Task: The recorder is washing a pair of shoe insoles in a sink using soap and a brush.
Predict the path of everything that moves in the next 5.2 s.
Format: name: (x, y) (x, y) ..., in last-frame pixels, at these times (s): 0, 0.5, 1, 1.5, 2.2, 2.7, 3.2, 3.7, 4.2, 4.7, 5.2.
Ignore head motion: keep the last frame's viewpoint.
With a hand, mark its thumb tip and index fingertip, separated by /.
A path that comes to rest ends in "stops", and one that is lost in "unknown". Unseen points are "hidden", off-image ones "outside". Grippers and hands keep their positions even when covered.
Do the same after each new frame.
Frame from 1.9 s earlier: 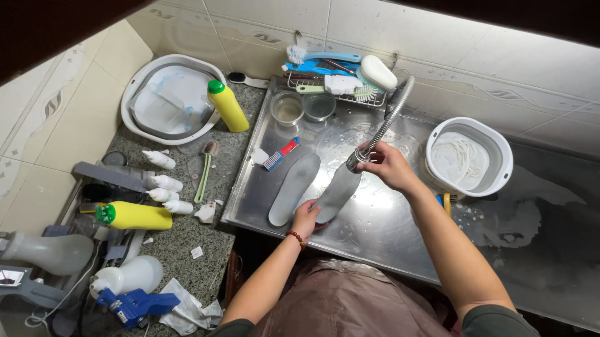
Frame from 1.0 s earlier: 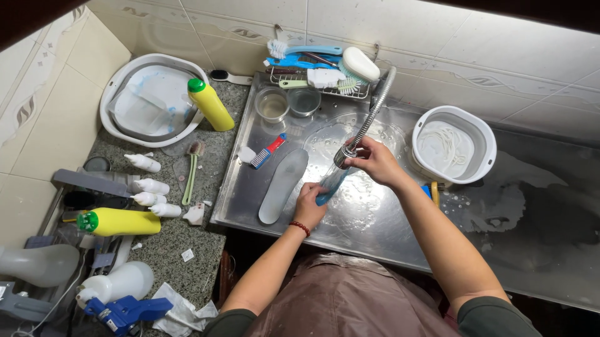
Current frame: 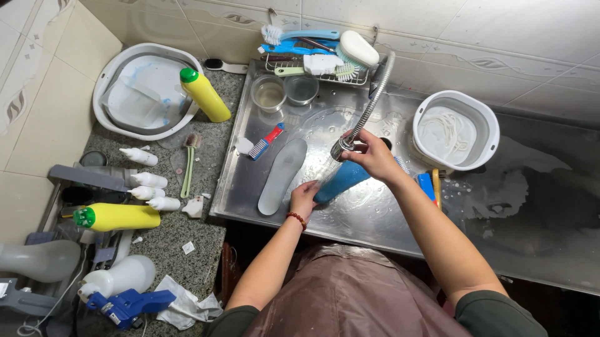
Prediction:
gray insole with blue underside: (282, 176) (282, 176) (282, 176) (282, 176) (305, 166) (315, 168) (314, 171) (308, 169) (325, 176) (328, 170) (330, 173)
flexible metal faucet hose: (371, 104) (386, 101) (382, 105) (375, 107) (365, 99) (366, 99) (365, 97) (366, 99) (370, 100) (367, 95) (366, 104)
left hand: (319, 186)/(320, 181) (312, 190)/(311, 182) (317, 191)/(318, 186) (335, 213)/(335, 206) (309, 190)/(289, 168) (299, 178)/(297, 170) (289, 184)/(290, 176) (295, 186)/(295, 181) (300, 198)/(307, 195) (308, 194)/(317, 187) (319, 195)/(310, 172)
right hand: (344, 154)/(344, 137) (368, 154)/(369, 137) (358, 156)/(356, 139) (352, 157)/(351, 140) (332, 146)/(333, 129) (332, 147)/(333, 131) (337, 144)/(340, 127) (338, 144)/(337, 128) (341, 150)/(339, 133) (339, 146)/(340, 128) (341, 152)/(341, 136)

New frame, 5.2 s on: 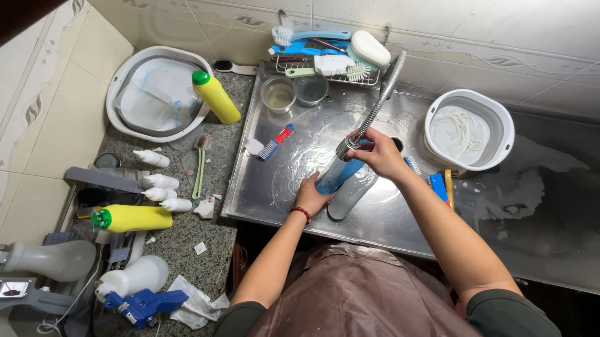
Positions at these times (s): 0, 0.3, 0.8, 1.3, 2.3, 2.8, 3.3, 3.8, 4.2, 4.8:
gray insole with blue underside: (353, 192) (353, 192) (353, 192) (353, 192) (353, 192) (353, 192) (353, 192) (353, 192) (353, 192) (363, 157)
gray insole with blue underside: (338, 173) (334, 169) (335, 173) (333, 170) (329, 169) (329, 170) (324, 169) (324, 169) (324, 167) (354, 153)
flexible metal faucet hose: (377, 105) (384, 103) (381, 105) (380, 102) (385, 104) (385, 100) (380, 99) (380, 99) (382, 97) (418, 94)
left hand: (327, 196)/(318, 172) (327, 198)/(315, 174) (323, 186)/(316, 175) (322, 189)/(311, 173) (325, 206)/(318, 182) (310, 206)/(303, 188) (324, 225)/(327, 209) (322, 223)/(324, 206) (318, 209)/(323, 209) (338, 158)/(342, 154)
right hand: (351, 154)/(350, 136) (357, 155)/(357, 137) (354, 155)/(354, 137) (355, 151)/(355, 133) (360, 158)/(359, 139) (358, 152)/(361, 133) (382, 133)/(375, 108) (364, 140)/(366, 107) (358, 149)/(359, 132) (391, 186)/(404, 174)

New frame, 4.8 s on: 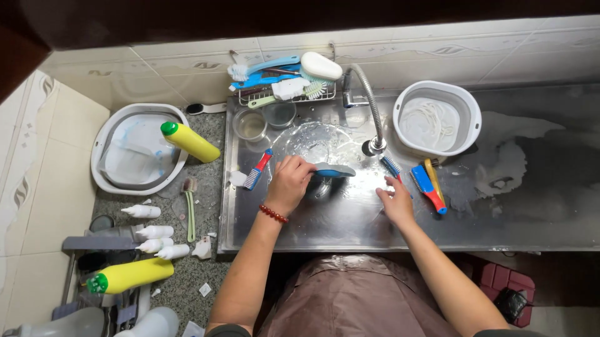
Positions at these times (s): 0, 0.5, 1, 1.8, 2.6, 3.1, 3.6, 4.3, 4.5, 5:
gray insole with blue underside: (333, 172) (341, 205) (345, 209) stops
gray insole with blue underside: (328, 168) (314, 192) (308, 192) stops
yellow bottle with green cap: (191, 142) (191, 142) (191, 142) (285, 189) (361, 259) (301, 259) (296, 240) (236, 199) (159, 132) (187, 104)
left hand: (313, 177)/(315, 173) (300, 225)/(304, 225) (224, 170)/(205, 161) (288, 188)/(268, 159) (341, 257)/(339, 236) (256, 249)/(276, 242) (257, 242)/(266, 220) (215, 183)/(193, 170) (165, 122)/(135, 113) (181, 90)/(162, 83)
right hand: (377, 190)/(388, 176) (354, 208)/(369, 191) (380, 216)/(386, 208) (357, 241)/(366, 216) (372, 275)/(353, 253) (322, 284)/(309, 257) (314, 264)/(305, 238) (293, 231)/(291, 202) (345, 221)/(345, 208) (403, 260)/(401, 253)

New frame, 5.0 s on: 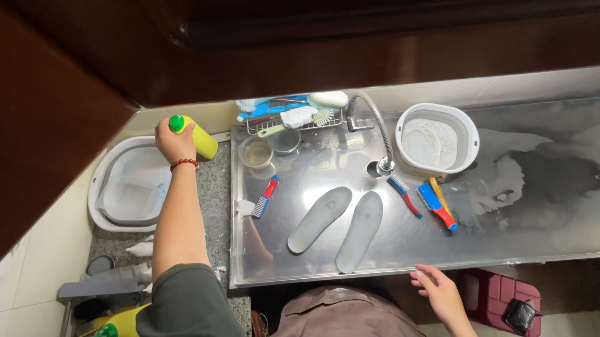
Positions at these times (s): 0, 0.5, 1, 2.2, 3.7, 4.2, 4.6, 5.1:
yellow bottle with green cap: (122, 325) (122, 325) (125, 325) (361, 257) (345, 217) (391, 234) (402, 228) (330, 269)
left hand: (191, 124)/(172, 119) (199, 158)/(167, 147) (117, 320)/outside (298, 233)/(333, 229) (192, 304)/(157, 326) (264, 273)/(245, 266) (272, 270)/(255, 261) (343, 281)/(328, 253)
right hand: (420, 274)/(417, 267) (416, 261)/(410, 255) (369, 235)/(363, 230) (373, 284)/(366, 259) (365, 224)/(363, 212) (408, 244)/(404, 229) (416, 242)/(416, 226) (347, 286)/(335, 255)

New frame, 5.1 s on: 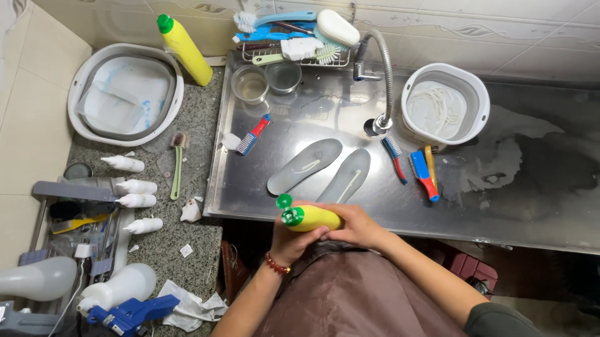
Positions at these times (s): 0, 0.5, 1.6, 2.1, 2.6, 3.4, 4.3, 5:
yellow bottle with green cap: (314, 218) (127, 231) (124, 238) stops
blue and red scrub brush: (395, 159) (396, 158) (353, 177) (343, 190) (337, 191) (332, 193) (323, 196) (329, 200)
left hand: (325, 232)/(315, 203) (133, 215)/(107, 224) (329, 216)/(315, 188) (328, 212)/(315, 185) (327, 211)/(315, 186) (319, 212)/(313, 182) (318, 213)/(308, 175) (317, 211)/(305, 173)
right hand: (328, 237)/(322, 206) (397, 174)/(400, 156) (358, 182)/(358, 172) (354, 189)/(353, 178) (353, 189)/(350, 180) (346, 196)/(340, 187) (337, 200)/(329, 192) (338, 201)/(331, 193)

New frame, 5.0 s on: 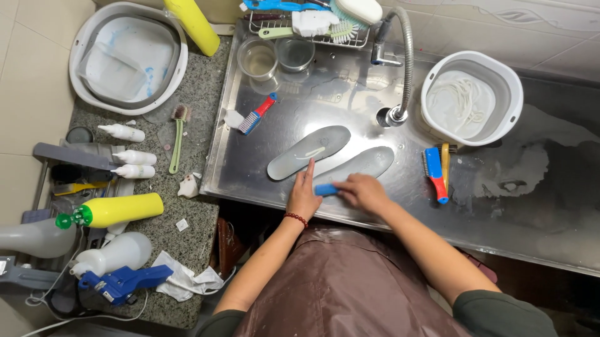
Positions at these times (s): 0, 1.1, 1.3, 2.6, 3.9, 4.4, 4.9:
blue and red scrub brush: (332, 190) (328, 183) (374, 154) (376, 154) (352, 183) (345, 178) (342, 185)
left hand: (319, 197)/(310, 157) (323, 193)/(310, 155) (322, 193)/(317, 170) (323, 194)/(317, 170) (322, 193)/(317, 169) (314, 186)/(313, 170) (311, 179)/(312, 174)
right hand: (342, 190)/(336, 181) (345, 185)/(343, 174) (370, 167)/(372, 156) (370, 166)/(371, 154) (369, 182)/(363, 172) (351, 183)/(344, 173) (351, 189)/(343, 179)

